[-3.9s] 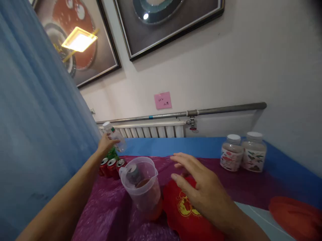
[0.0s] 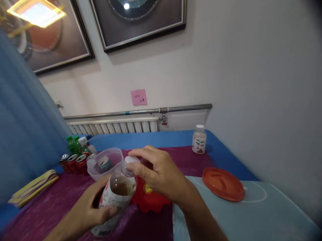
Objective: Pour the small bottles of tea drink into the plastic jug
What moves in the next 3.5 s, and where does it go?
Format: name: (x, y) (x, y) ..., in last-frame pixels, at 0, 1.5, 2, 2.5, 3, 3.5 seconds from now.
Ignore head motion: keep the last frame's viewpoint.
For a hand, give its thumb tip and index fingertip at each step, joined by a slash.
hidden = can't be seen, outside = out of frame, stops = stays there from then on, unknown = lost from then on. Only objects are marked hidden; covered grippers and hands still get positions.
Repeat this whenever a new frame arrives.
tea bottle with red-patterned label: (116, 197) (86, 159) (99, 160) (99, 161) (89, 148) (100, 166)
white cap of red-patterned bottle: (132, 161) (138, 154) (142, 153) (140, 154) (138, 151) (130, 154)
left hand: (117, 204)/(124, 175) (77, 164)/(83, 156) (82, 165)/(88, 160) (86, 164)/(93, 160) (92, 155)/(84, 152) (98, 180)/(102, 155)
right hand: (126, 166)/(125, 157) (132, 159)/(128, 149) (133, 157)/(130, 148) (133, 157)/(130, 150) (134, 156)/(130, 148) (125, 162)/(122, 145)

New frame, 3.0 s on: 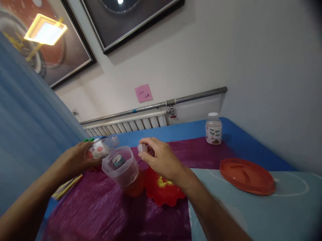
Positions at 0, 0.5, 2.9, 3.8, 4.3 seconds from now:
tea bottle with red-patterned label: (99, 149) (111, 164) (128, 178) (100, 132) hidden
white cap of red-patterned bottle: (142, 148) (133, 151) (147, 134) (88, 111) hidden
left hand: (104, 154)/(96, 153) (110, 177)/(112, 154) (126, 186)/(136, 157) (103, 133)/(99, 119) unknown
right hand: (141, 152)/(136, 145) (131, 159)/(127, 143) (146, 141)/(150, 131) (156, 134)/(158, 121) (147, 146)/(146, 136)

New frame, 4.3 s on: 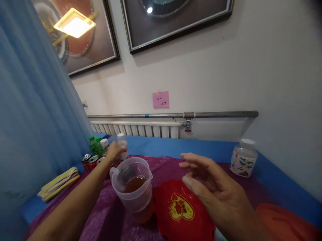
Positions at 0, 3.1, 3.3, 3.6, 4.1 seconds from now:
tea bottle with red-patterned label: hidden (130, 141) (124, 144) (122, 146) (124, 148)
white cap of red-patterned bottle: hidden (128, 132) (122, 137) (123, 139) (122, 142)
right hand: (186, 175)/(182, 158) (174, 179)/(163, 170) (171, 183)/(160, 173) (168, 183)/(155, 178) (167, 184)/(155, 181)

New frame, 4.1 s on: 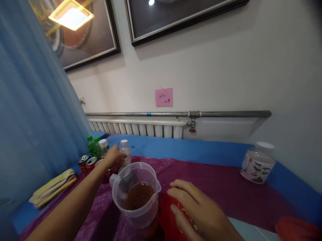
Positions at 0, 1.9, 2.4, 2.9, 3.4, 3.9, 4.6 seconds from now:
tea bottle with green leaf label: (258, 164) (267, 162) (265, 160) (200, 169) (194, 181) (204, 182) (222, 229)
white cap of green leaf bottle: (265, 146) (272, 148) (272, 142) (182, 155) (153, 167) hidden hidden
right hand: (180, 200)/(165, 195) (247, 169)/(273, 166) (242, 164)/(255, 160) (200, 188)/(188, 158) (204, 192)/(185, 158) (205, 194)/(192, 154) outside/(190, 179)

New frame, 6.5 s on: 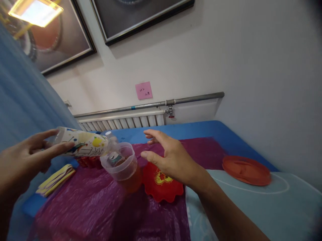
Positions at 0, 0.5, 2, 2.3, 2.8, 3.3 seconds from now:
tea bottle with green leaf label: hidden (94, 142) (148, 133) (139, 139) (147, 135) (145, 136)
right hand: (143, 154)/(142, 132) (144, 154)/(139, 135) (157, 130)/(155, 126) (148, 139)/(154, 125) (157, 133)/(158, 121) (154, 133)/(156, 125)

